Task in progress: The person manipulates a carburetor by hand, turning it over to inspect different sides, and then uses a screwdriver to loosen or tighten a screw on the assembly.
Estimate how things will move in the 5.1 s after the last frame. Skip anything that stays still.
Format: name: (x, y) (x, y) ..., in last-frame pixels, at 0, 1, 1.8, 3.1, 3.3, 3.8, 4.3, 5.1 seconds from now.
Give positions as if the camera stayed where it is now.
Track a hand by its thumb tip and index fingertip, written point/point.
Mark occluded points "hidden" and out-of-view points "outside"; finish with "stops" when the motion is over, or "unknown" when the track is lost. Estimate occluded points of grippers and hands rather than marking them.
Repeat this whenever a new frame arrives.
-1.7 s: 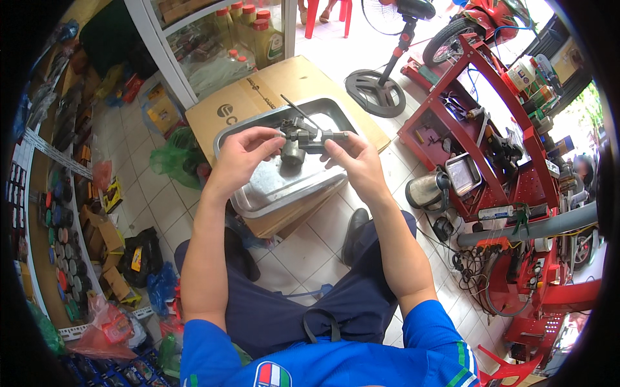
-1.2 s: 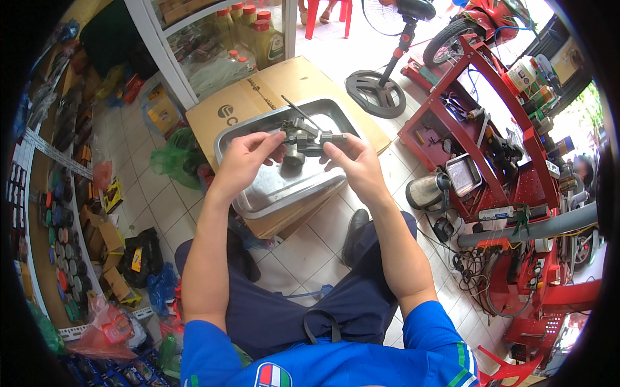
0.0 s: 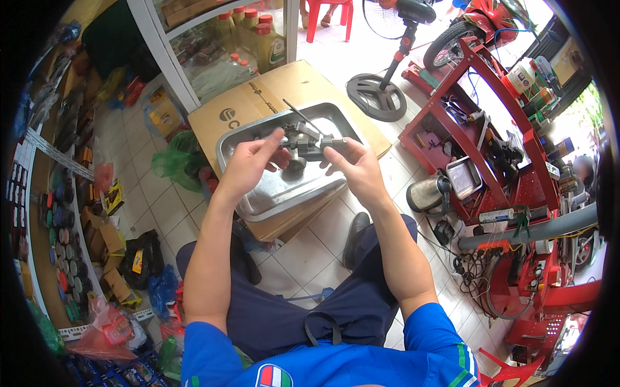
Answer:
left hand: (281, 139)/(286, 149) (276, 142)/(276, 142) (277, 148)/(278, 154) (280, 148)/(283, 154) (279, 150)/(279, 146) (280, 149)/(281, 152) (278, 144)/(284, 154) (281, 153)/(283, 152)

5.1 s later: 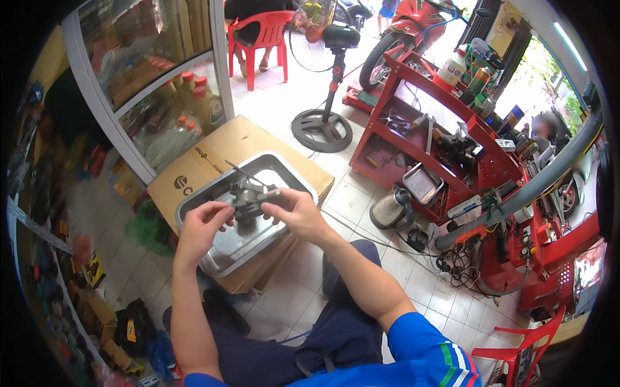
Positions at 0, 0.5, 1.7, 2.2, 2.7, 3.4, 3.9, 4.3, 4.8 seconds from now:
dark metal clamp assembly with hex nuts: (253, 204) (254, 201) (248, 207) (245, 208) stops
left hand: (230, 211)/(232, 209) (221, 197)/(233, 206) (250, 213)/(248, 202) (247, 215)/(245, 204) stops
right hand: (264, 207)/(262, 201) (266, 205)/(263, 200) (261, 207)/(260, 200) (269, 193)/(268, 204) (271, 194)/(270, 195) (269, 202)/(266, 193) (269, 209)/(268, 194) (270, 201)/(269, 202) (269, 199)/(268, 200)

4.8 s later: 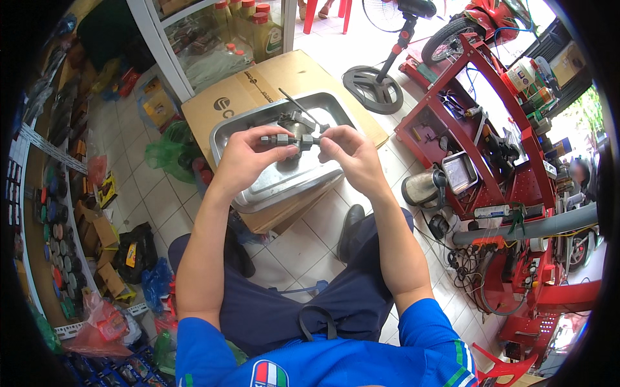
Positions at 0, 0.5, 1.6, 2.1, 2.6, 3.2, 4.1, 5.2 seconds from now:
dark metal clamp assembly with hex nuts: (292, 141) (292, 142) (291, 141) (291, 142) (289, 141) (291, 143) (294, 143) (304, 139)
left hand: (291, 152)/(291, 137) (292, 151)/(292, 139) (290, 150)/(291, 137) (290, 151)/(290, 138) (288, 150)/(288, 137) (290, 151)/(290, 138) (293, 152)/(292, 139) (276, 134)/(277, 133)
right hand: (325, 139)/(321, 140) (322, 145)/(320, 136) (322, 147)/(320, 139) (335, 132)/(330, 139) (327, 134)/(321, 132) (324, 140)/(320, 133) (308, 157)/(308, 136) (313, 145)/(310, 140)

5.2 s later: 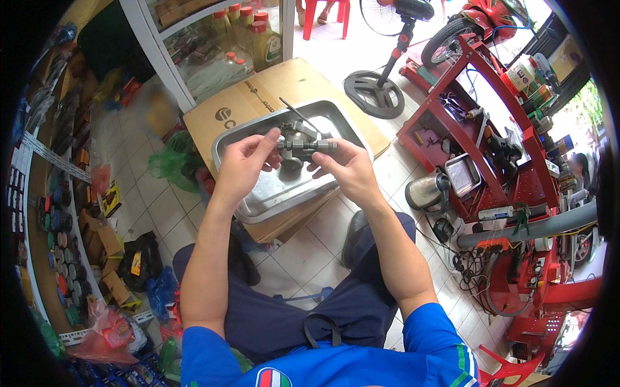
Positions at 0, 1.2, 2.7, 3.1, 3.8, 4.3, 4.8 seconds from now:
dark metal clamp assembly with hex nuts: (306, 149) (313, 151) (301, 147) (299, 146) (299, 149) (297, 147) (268, 169)
left hand: (278, 144)/(279, 143) (282, 151)/(285, 154) (290, 156)/(291, 147) (289, 155)/(290, 145) (293, 159)/(293, 147) (288, 152)/(288, 145) (272, 164)/(260, 160)
right hand: (315, 155)/(312, 150) (311, 160)/(311, 149) (326, 146)/(320, 140) (323, 152)/(321, 139) (324, 149)/(320, 143) (333, 139)/(326, 138) (339, 132)/(339, 131)

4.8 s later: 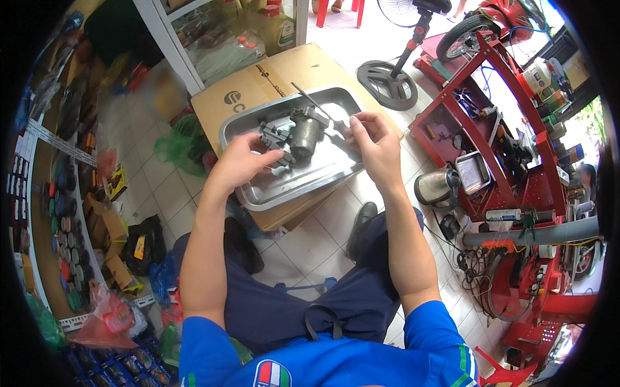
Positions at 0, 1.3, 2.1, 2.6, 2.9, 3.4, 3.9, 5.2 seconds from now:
dark metal clamp assembly with hex nuts: (278, 155) (294, 175) stops
dark metal clamp assembly with long arm: (273, 134) (275, 134) (269, 117) (307, 120) (313, 121) (318, 125) (315, 123) (312, 123)
left hand: (281, 150)/(269, 146) (281, 146)/(267, 125) (282, 128)/(262, 103) (320, 140)/(289, 101) (307, 127)/(293, 107) (313, 133)/(303, 108) (309, 132)/(298, 105) (303, 131)/(291, 105)
right hand: (353, 120)/(352, 119) (339, 124)/(341, 123) (337, 129)/(340, 126) (333, 128)/(325, 136) (346, 121)/(330, 137) (348, 121)/(336, 143) (342, 124)/(331, 134) (336, 129)/(335, 127)

